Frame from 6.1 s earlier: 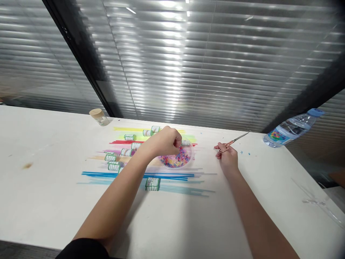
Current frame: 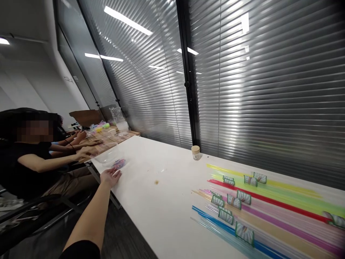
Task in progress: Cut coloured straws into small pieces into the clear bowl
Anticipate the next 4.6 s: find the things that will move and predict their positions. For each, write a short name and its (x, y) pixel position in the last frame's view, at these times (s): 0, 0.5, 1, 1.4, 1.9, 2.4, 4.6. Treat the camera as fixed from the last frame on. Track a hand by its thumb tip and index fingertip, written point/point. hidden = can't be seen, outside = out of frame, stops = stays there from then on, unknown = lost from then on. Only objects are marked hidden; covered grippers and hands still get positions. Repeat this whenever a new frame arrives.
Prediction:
clear bowl of coloured straw pieces: (115, 164) (122, 162) (122, 162) hidden hidden hidden hidden
empty clear plastic bowl: hidden (109, 163) (193, 190) (341, 242) outside outside outside
left hand: (113, 170)/(114, 167) (107, 165)/(109, 170) (183, 187)/(185, 179) (295, 204)/(281, 200) unknown

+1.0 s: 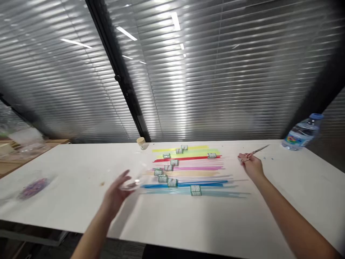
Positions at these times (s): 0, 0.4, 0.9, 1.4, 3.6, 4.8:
rose-gold scissors: (252, 153) (249, 151) (245, 152) (233, 168) (237, 160) (248, 156)
empty clear plastic bowl: (129, 176) (197, 166) (202, 160) (207, 154) (216, 159) (223, 162)
translucent white straw: hidden hidden hidden hidden (198, 141) (191, 156)
left hand: (126, 179)/(129, 173) (193, 158)/(191, 159) unknown
right hand: (238, 153)/(240, 157) (240, 151)/(239, 157) (235, 156)/(232, 163) (226, 174)/(229, 178) (244, 162)/(244, 165) (239, 156)/(235, 165)

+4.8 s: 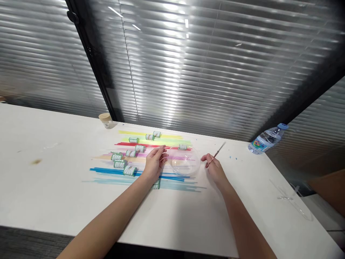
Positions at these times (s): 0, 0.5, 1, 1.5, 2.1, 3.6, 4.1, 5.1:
rose-gold scissors: (215, 155) (207, 150) (206, 148) (198, 161) (195, 161) stops
translucent white straw: (159, 146) (145, 146) (137, 156) (144, 152) stops
left hand: (165, 147)/(165, 147) (173, 152)/(173, 152) (171, 151)/(170, 148) (168, 150)/(168, 149) (166, 152)/(165, 151) stops
right hand: (207, 153)/(202, 161) (206, 159)/(205, 166) (209, 155)/(209, 156) (206, 161)/(200, 180) (193, 162)/(195, 179) stops

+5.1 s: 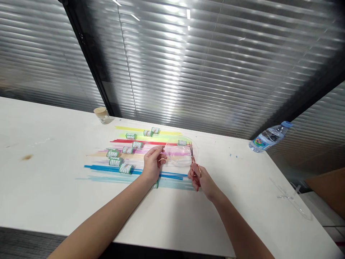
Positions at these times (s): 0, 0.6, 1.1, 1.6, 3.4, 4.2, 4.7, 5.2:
rose-gold scissors: (193, 160) (193, 159) (192, 160) (191, 159) (256, 145) (235, 152) (199, 141) (192, 142)
right hand: (191, 161)/(193, 176) (191, 161)/(193, 176) (187, 164)/(192, 177) (187, 164)/(193, 177) (248, 151)/(244, 152) (239, 158)/(236, 158) (198, 146)/(197, 149) (193, 148)/(192, 151)

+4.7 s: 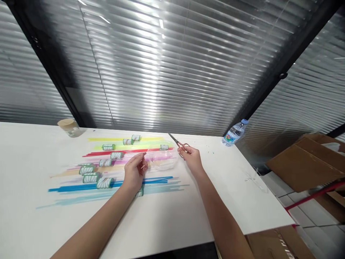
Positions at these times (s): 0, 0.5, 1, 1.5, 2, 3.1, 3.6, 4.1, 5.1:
rose-gold scissors: (179, 144) (173, 146) (191, 146) (169, 164) (168, 164) (168, 164) (169, 164) (169, 164) (166, 166)
right hand: (179, 149)/(178, 152) (175, 151)/(174, 155) (184, 149)/(182, 158) (166, 169)/(170, 188) (163, 166)/(169, 187) (160, 170)/(172, 184) (163, 166)/(171, 185) (163, 165)/(171, 184) (160, 169)/(172, 185)

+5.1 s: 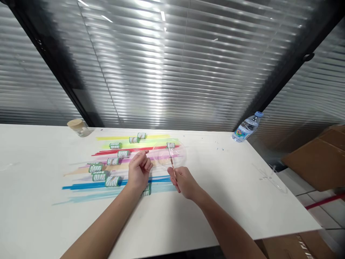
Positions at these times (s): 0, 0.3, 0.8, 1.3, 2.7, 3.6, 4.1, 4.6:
right hand: (166, 167)/(179, 183) (167, 166)/(180, 183) (168, 166)/(180, 183) (168, 164)/(180, 184) (170, 161)/(178, 182) (170, 161)/(177, 182) (168, 166)/(178, 182) (167, 165)/(176, 182)

